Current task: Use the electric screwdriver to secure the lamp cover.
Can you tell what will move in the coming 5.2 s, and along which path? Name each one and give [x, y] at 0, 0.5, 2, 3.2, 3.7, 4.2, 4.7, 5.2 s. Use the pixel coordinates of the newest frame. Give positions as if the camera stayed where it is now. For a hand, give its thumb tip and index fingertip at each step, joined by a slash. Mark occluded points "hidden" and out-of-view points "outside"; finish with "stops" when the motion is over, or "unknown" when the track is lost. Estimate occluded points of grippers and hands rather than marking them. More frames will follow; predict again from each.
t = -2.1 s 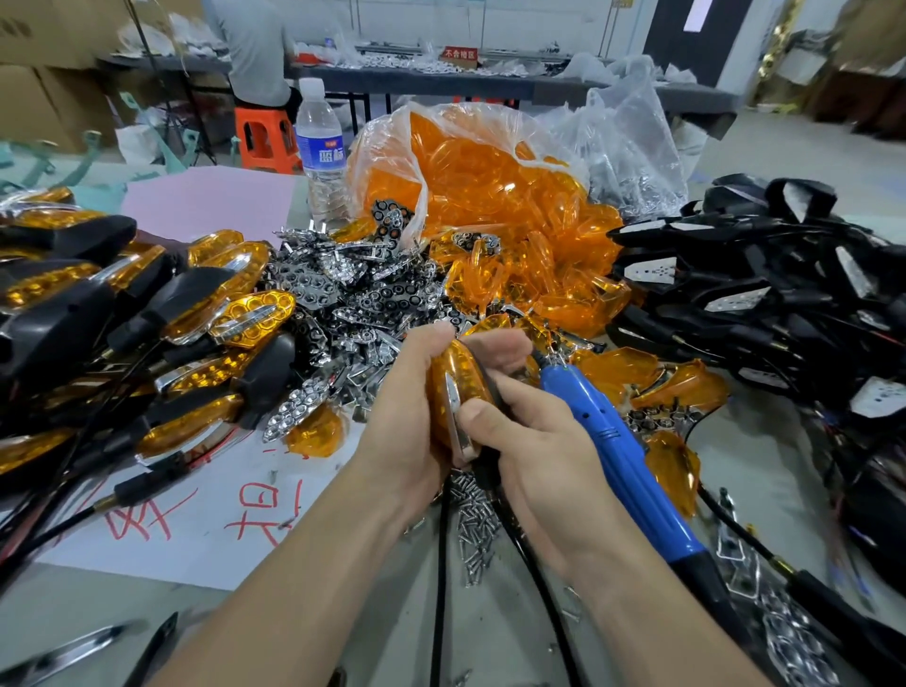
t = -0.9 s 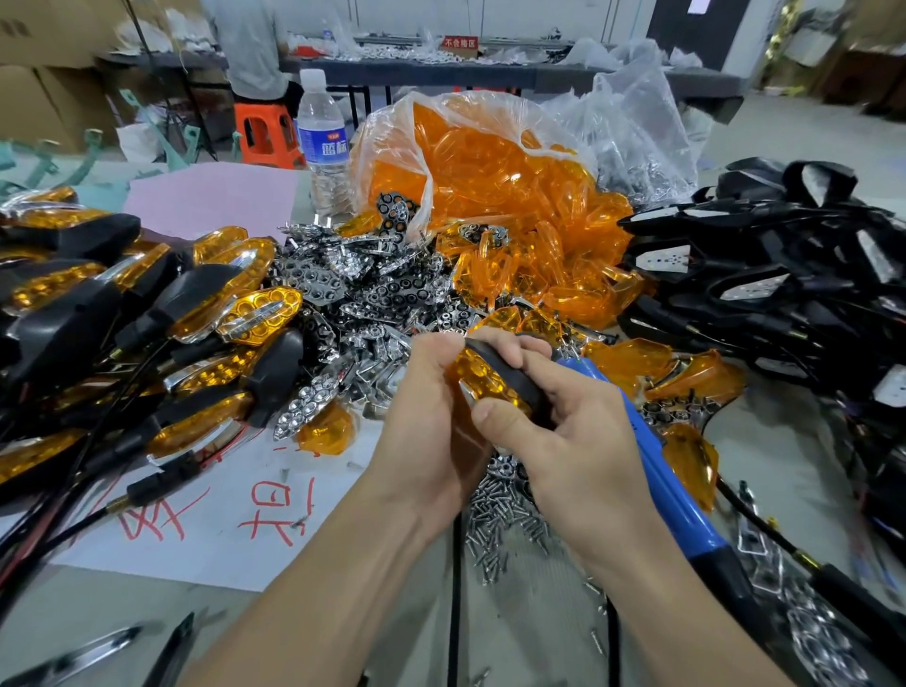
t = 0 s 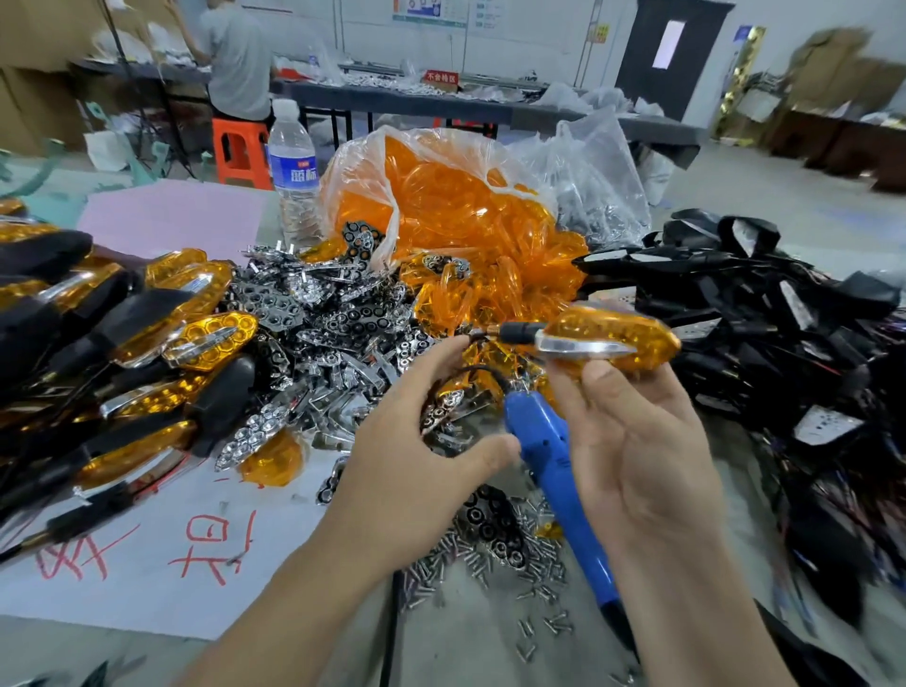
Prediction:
amber and black turn signal lamp with cable: [602, 340] [503, 387] [435, 434] [446, 428] [456, 428] [454, 425] [443, 446] [450, 416]
left hand: [515, 444]/[475, 331] [453, 388]/[483, 370] [457, 420]/[494, 393] [440, 426]/[459, 380] [451, 451]/[464, 398] [467, 452]/[475, 401] [468, 473]/[467, 437] [455, 443]/[464, 384]
right hand: [576, 363]/[586, 314] [467, 432]/[509, 374] [422, 443]/[415, 402] [462, 434]/[461, 393] [429, 481]/[442, 417] [428, 478]/[438, 420] [484, 464]/[458, 357] [440, 468]/[491, 439]

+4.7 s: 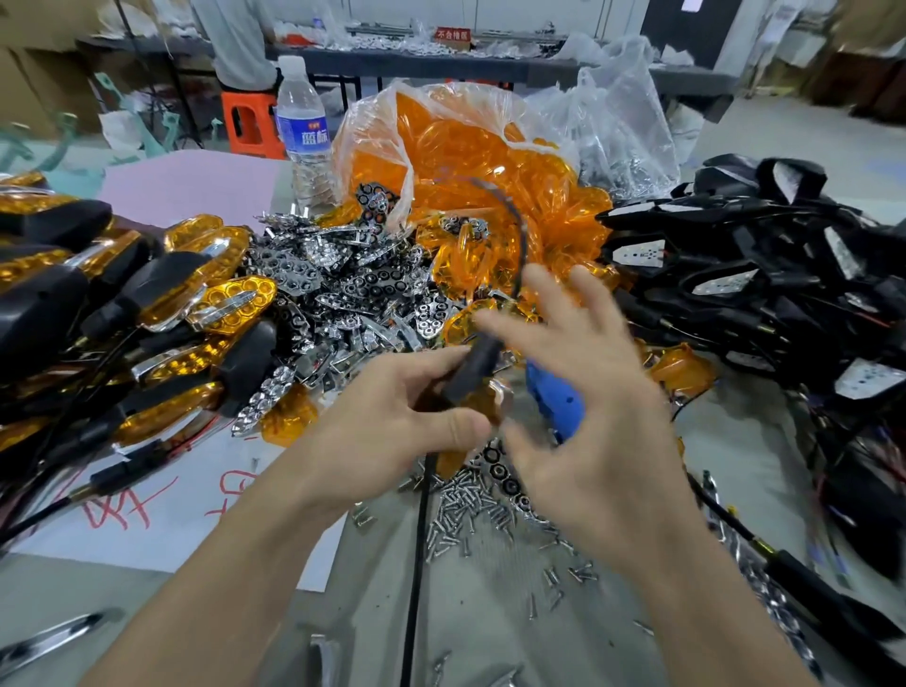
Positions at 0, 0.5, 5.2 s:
amber and black turn signal lamp with cable: [467, 401] [474, 371] [464, 378]
left hand: [493, 427]/[491, 393] [480, 396]/[487, 339] [399, 335]/[432, 336]
right hand: [508, 418]/[482, 307] [465, 422]/[516, 393] [457, 394]/[450, 320]

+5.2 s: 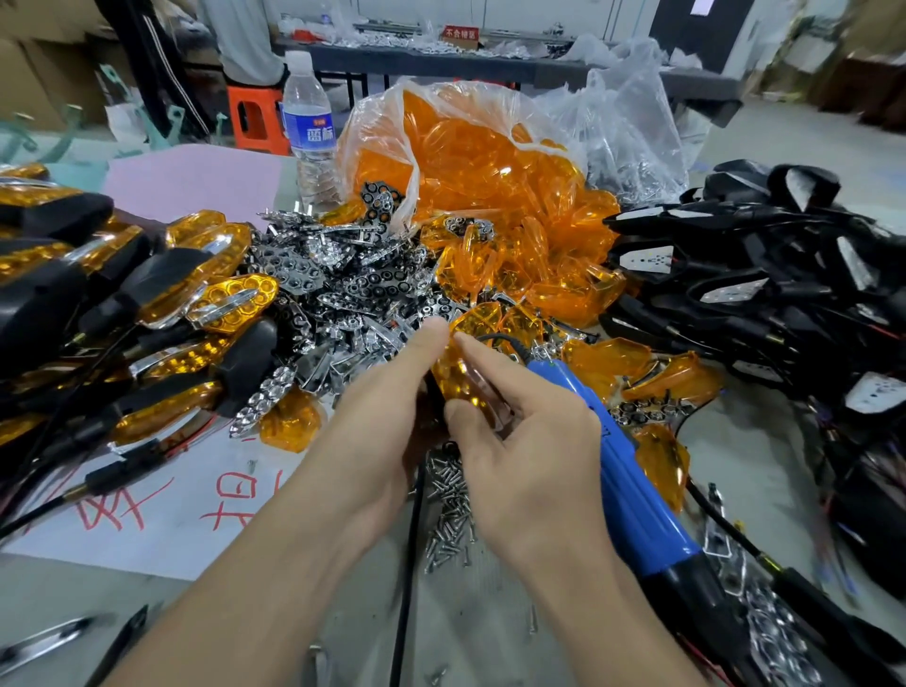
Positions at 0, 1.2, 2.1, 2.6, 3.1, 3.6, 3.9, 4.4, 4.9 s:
amber and black turn signal lamp with cable: [467, 385] [472, 388] [502, 378] [491, 367] [486, 375] [490, 379] [500, 371] [485, 405] [497, 378]
left hand: [402, 339]/[436, 341] [468, 351]/[496, 363] [473, 380]/[455, 296] [500, 407]/[462, 289] [489, 439]/[465, 308] [507, 457]/[471, 307] [533, 452]/[483, 286] [465, 355]/[500, 356] [456, 346]/[486, 325]
right hand: [460, 402]/[455, 326] [444, 414]/[452, 354] [464, 404]/[473, 364] [506, 405]/[485, 340] [497, 404]/[488, 335] [496, 411]/[477, 342] [488, 395]/[469, 373] [471, 434]/[452, 371] [467, 423]/[506, 361]

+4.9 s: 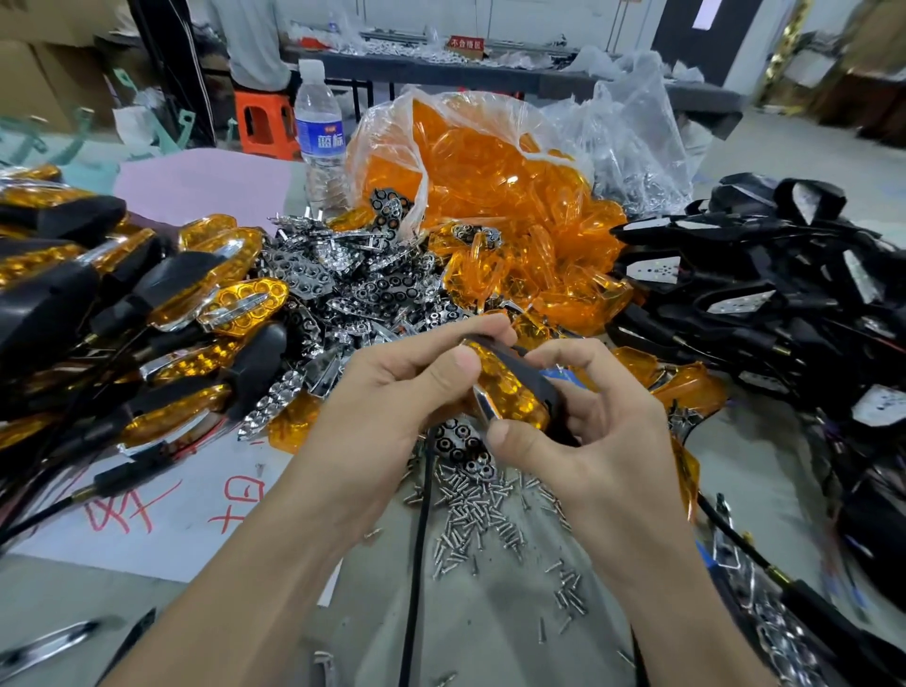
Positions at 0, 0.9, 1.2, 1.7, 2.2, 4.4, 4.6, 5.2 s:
amber and black turn signal lamp with cable: [510, 385] [548, 350] [550, 350] [600, 356] [582, 362] [492, 374] [499, 374] [504, 375]
left hand: [470, 353]/[498, 332] [565, 407]/[573, 349] [556, 418]/[543, 329] [573, 447]/[537, 311] [558, 404]/[524, 304] [506, 355]/[516, 346] [485, 351]/[509, 309] [501, 381]/[522, 335]
right hand: [480, 430]/[518, 369] [566, 389]/[553, 366] [566, 387]/[555, 300] [583, 368]/[562, 323] [553, 396]/[591, 357] [484, 406]/[470, 336] [520, 397]/[480, 330] [502, 428]/[496, 342]

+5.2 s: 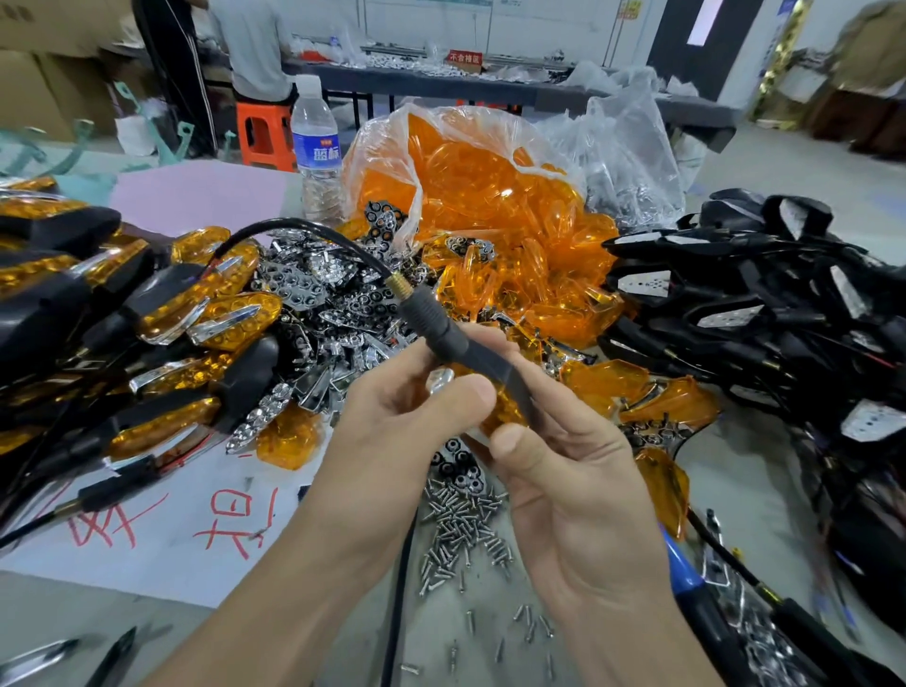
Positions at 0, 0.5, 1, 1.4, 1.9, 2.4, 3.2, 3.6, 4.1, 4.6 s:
amber and black turn signal lamp with cable: [488, 390] [532, 385] [511, 393] [469, 377] [472, 372] [451, 382] [465, 394] [471, 394] [467, 397] [474, 402]
small silver screw: hidden hidden hidden hidden hidden hidden [503, 413] [507, 412] [501, 429] [508, 434]
left hand: [484, 396]/[507, 350] [470, 404]/[489, 323] [518, 416]/[507, 352] [486, 393]/[481, 335] [494, 404]/[500, 373] [484, 415]/[489, 359] [500, 421]/[508, 369] [501, 421]/[511, 378] [501, 432]/[485, 341] [502, 438]/[492, 362]
right hand: [485, 443]/[483, 356] [554, 362]/[512, 399] [528, 426]/[508, 433] [488, 494]/[463, 470] [485, 523]/[468, 510] [490, 484]/[464, 489] [504, 413]/[502, 403] [504, 413]/[508, 407] [501, 416]/[502, 425] [512, 432]/[517, 430]

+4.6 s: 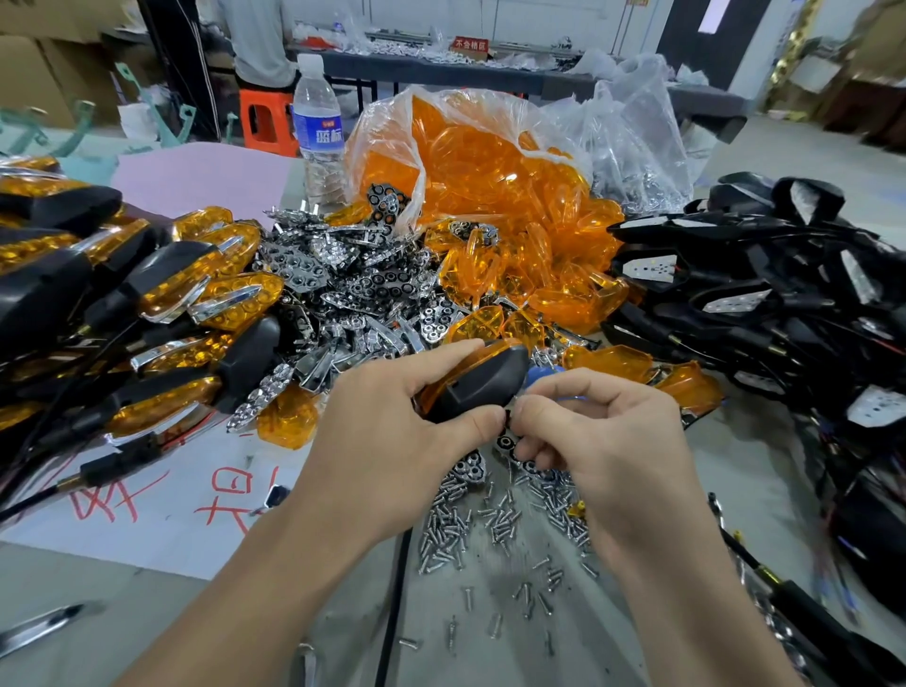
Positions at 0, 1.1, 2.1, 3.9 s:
amber and black turn signal lamp with cable: [474, 381] [484, 400] [482, 391] [398, 357]
blue electric screwdriver: [542, 377] [542, 377] [542, 377] [773, 333]
left hand: [502, 418]/[494, 342] [499, 405]/[519, 386] [501, 413]/[512, 382] [406, 337]/[412, 322]
right hand: [513, 412]/[517, 409] [509, 384]/[522, 405] [529, 411]/[529, 467] [634, 367]/[650, 328]

